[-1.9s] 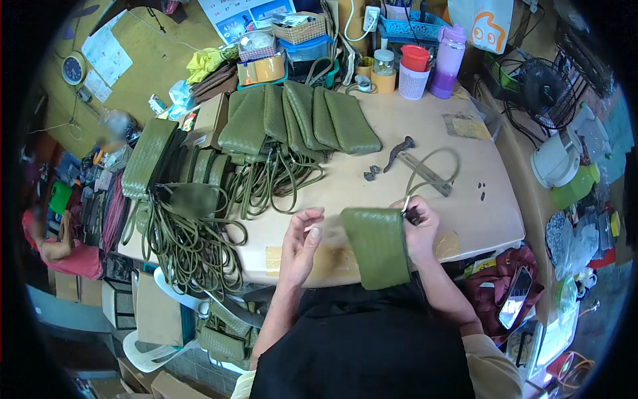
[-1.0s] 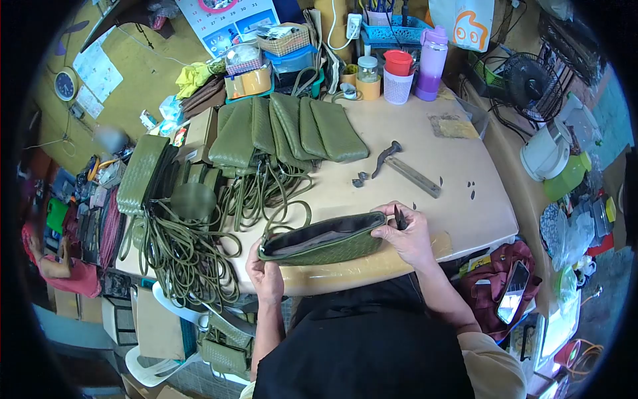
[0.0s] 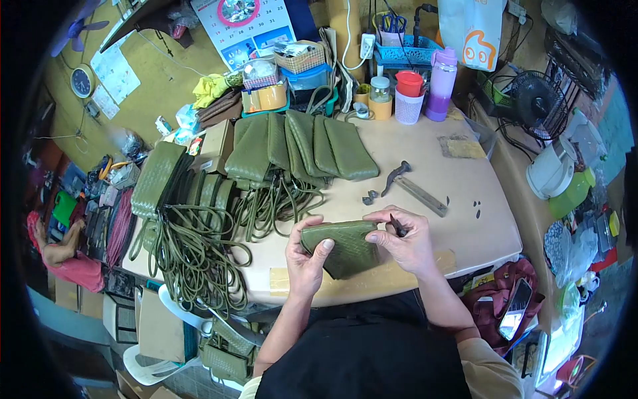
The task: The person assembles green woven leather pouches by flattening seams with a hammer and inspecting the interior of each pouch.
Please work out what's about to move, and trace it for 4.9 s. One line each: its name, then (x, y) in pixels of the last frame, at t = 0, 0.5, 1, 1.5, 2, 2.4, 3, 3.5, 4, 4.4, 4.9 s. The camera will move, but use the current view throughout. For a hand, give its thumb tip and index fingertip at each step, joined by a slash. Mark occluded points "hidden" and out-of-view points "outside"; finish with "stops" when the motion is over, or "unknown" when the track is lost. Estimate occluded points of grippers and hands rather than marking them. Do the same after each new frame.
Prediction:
green woven leather pouch: (344, 247) (362, 255) (341, 258) (324, 250) (333, 255) (356, 268) (346, 257) (346, 269) (339, 269) (338, 265) (333, 264)
black thread snips: (398, 225) (396, 225) (374, 226) (368, 221) (377, 224) (385, 227) (386, 222) (368, 221) (376, 223) (377, 226) (368, 236)
left hand: (330, 237)/(320, 228) (331, 248)/(311, 232) (292, 251)/(338, 233) (301, 247)/(326, 227) (319, 267)/(334, 235) (334, 292)/(359, 251) (331, 274)/(339, 245) (332, 266)/(340, 250) (318, 275)/(335, 251) (316, 256)/(325, 238) (321, 255)/(329, 240)
right hand: (362, 239)/(365, 221) (369, 217)/(371, 218) (345, 237)/(346, 220) (339, 230)/(339, 223) (345, 233)/(350, 227) (356, 241)/(379, 235) (358, 218)/(369, 222) (348, 229)/(364, 231) (349, 244)/(357, 232) (344, 239)/(349, 229) (346, 235)/(356, 238)

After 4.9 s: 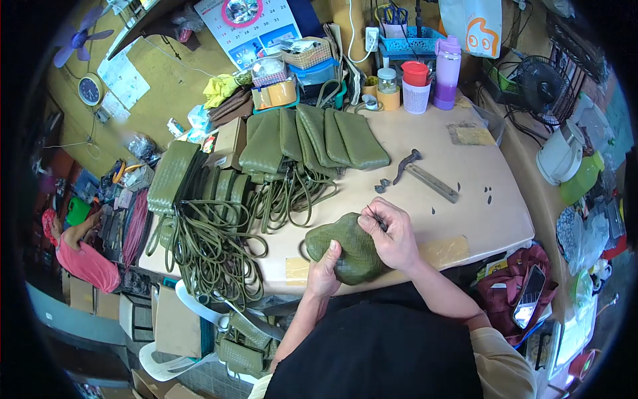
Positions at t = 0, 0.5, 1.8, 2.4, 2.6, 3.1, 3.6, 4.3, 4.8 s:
green woven leather pouch: (347, 249) (366, 239) (368, 251) (369, 246) (370, 247) (373, 248) (277, 282) (366, 227) (366, 233)
black thread snips: (380, 220) (403, 184) (412, 215) (381, 249) (381, 248) (399, 215) (345, 276) (402, 228) (425, 207)
left hand: (335, 241)/(342, 226) (336, 262)/(341, 231) (323, 245)/(319, 231) (363, 255)/(367, 231) (364, 255)/(367, 227) (355, 229)/(353, 222) (223, 224)/(223, 223) (374, 227)/(374, 204) (369, 202)/(367, 183)
right hand: (358, 219)/(368, 223) (385, 187)/(390, 204) (398, 225)/(405, 227) (392, 252)/(385, 234) (394, 250)/(386, 230) (397, 225)/(400, 219) (332, 285)/(343, 276) (407, 215)/(412, 196) (381, 272)/(383, 253)

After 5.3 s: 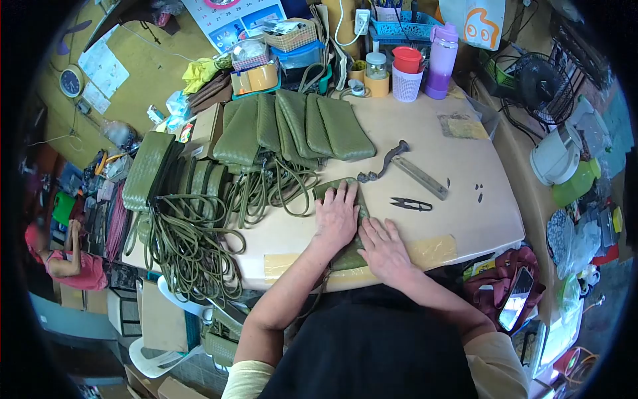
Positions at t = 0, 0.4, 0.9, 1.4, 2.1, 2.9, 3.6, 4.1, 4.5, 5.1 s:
green woven leather pouch: (344, 225) (344, 231) (348, 241) (357, 252) (348, 263) (358, 265) (356, 273) (351, 258) (353, 271) (331, 237)
left hand: (355, 208)/(353, 184) (361, 221)/(354, 193) (348, 198)/(343, 192) (342, 209)/(339, 208) (342, 238)/(339, 235) (338, 244)/(341, 239) (366, 243)/(367, 243) (339, 226)/(331, 222) (346, 257)/(345, 237) (248, 235)/(275, 225)
right hand: (359, 252)/(363, 228) (362, 272)/(365, 250) (375, 214)/(376, 213) (358, 214)/(362, 216) (355, 238)/(362, 233) (368, 244)/(377, 241) (373, 242)/(381, 250) (375, 242)/(382, 241) (356, 255)/(354, 229) (375, 229)/(376, 208)

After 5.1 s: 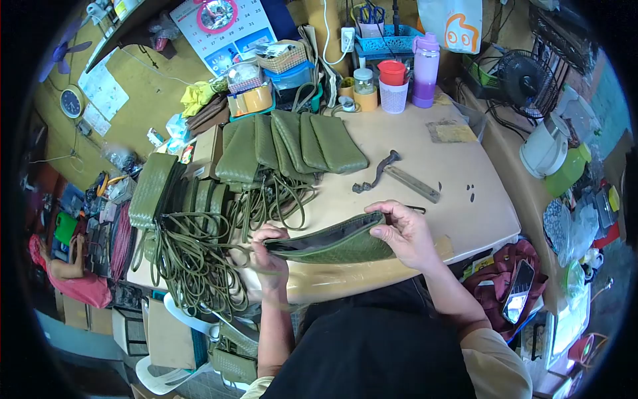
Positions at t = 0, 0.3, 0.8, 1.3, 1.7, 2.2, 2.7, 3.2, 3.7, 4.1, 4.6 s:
green woven leather pouch: (329, 242) (340, 246) (341, 251) (342, 250) (347, 251) (356, 257) (370, 257) stops
wooden-handled hammer: (404, 180) (404, 180) (404, 180) (404, 180) (404, 180) (404, 180) (404, 180) (403, 179) (403, 171) (368, 208) (342, 194)
left hand: (252, 244)/(277, 235) (274, 242)/(293, 227) (290, 242)/(296, 245) (266, 261)/(277, 244) (335, 256)/(306, 227) (320, 234)/(326, 232) (330, 232)/(332, 233) (356, 275)/(352, 249) (373, 267)/(349, 233) (353, 274)/(339, 241) (355, 276)/(344, 242)
right hand: (370, 232)/(369, 213) (387, 219)/(384, 211) (393, 212)/(391, 212) (374, 258)/(375, 238) (378, 260)/(387, 225) (382, 239)/(389, 239) (386, 233)/(393, 233) (412, 172)/(414, 163) (408, 176)/(411, 167) (377, 209)/(371, 199) (354, 208)/(336, 190)

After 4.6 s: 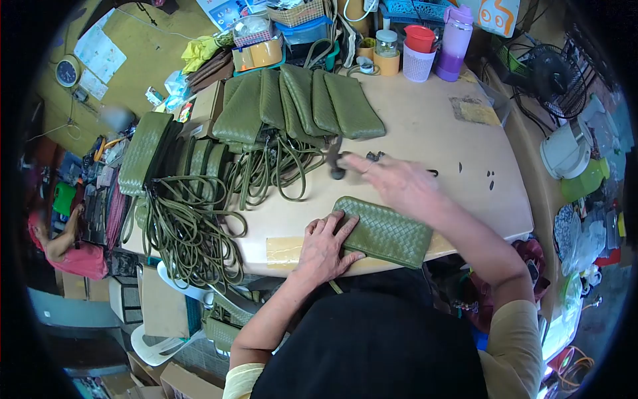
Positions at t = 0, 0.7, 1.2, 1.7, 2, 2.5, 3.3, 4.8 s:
green woven leather pouch: (382, 231) (379, 233) (380, 233) (381, 232) (381, 232) (381, 232) (359, 228) (361, 219)
wooden-handled hammer: (357, 164) (380, 198) (393, 189) (433, 185) (443, 196) (466, 228) (417, 200) (402, 201)
left hand: (362, 256)/(354, 218) (374, 272)/(385, 227) (381, 274)/(403, 232) (385, 277)/(408, 233) (391, 274)/(411, 233) (397, 267)/(415, 232) (353, 229)/(359, 202) (368, 236)/(375, 219)
right hand: (370, 181)/(351, 158) (390, 207)/(366, 188) (405, 206)/(388, 183) (440, 202)/(428, 178) (453, 217)/(443, 188) (469, 246)/(464, 220) (424, 219)/(414, 189) (410, 217)/(398, 188)

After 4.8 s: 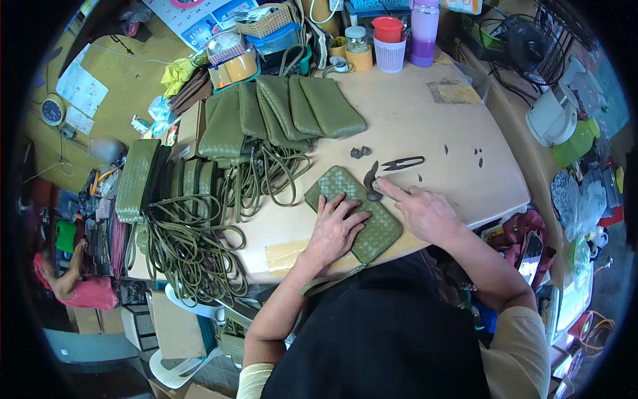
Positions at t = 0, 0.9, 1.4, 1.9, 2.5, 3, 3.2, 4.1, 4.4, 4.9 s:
green woven leather pouch: (353, 214) (355, 215) (354, 215) (355, 214) (355, 215) (356, 215) (355, 215) (375, 221) (381, 205) (375, 212)
wooden-handled hammer: (390, 191) (431, 237) (412, 220) (379, 183) (361, 153) (399, 202) (420, 239) (410, 128) stops
left hand: (363, 230)/(367, 213) (367, 255)/(373, 218) (354, 213)/(358, 194) (343, 207)/(341, 190) (343, 206)/(340, 189) (343, 204)/(341, 188) (343, 207)/(341, 189) (350, 203)/(337, 176) (321, 255)/(321, 222) (333, 243)/(334, 230)
right hand: (400, 205)/(384, 179) (447, 252)/(429, 225) (429, 230)/(406, 203) (385, 196)/(368, 173) (370, 165)/(350, 147) (416, 213)/(396, 187) (430, 250)/(415, 227) (362, 180)/(353, 165) (420, 145)/(418, 150) (336, 251)/(335, 219)

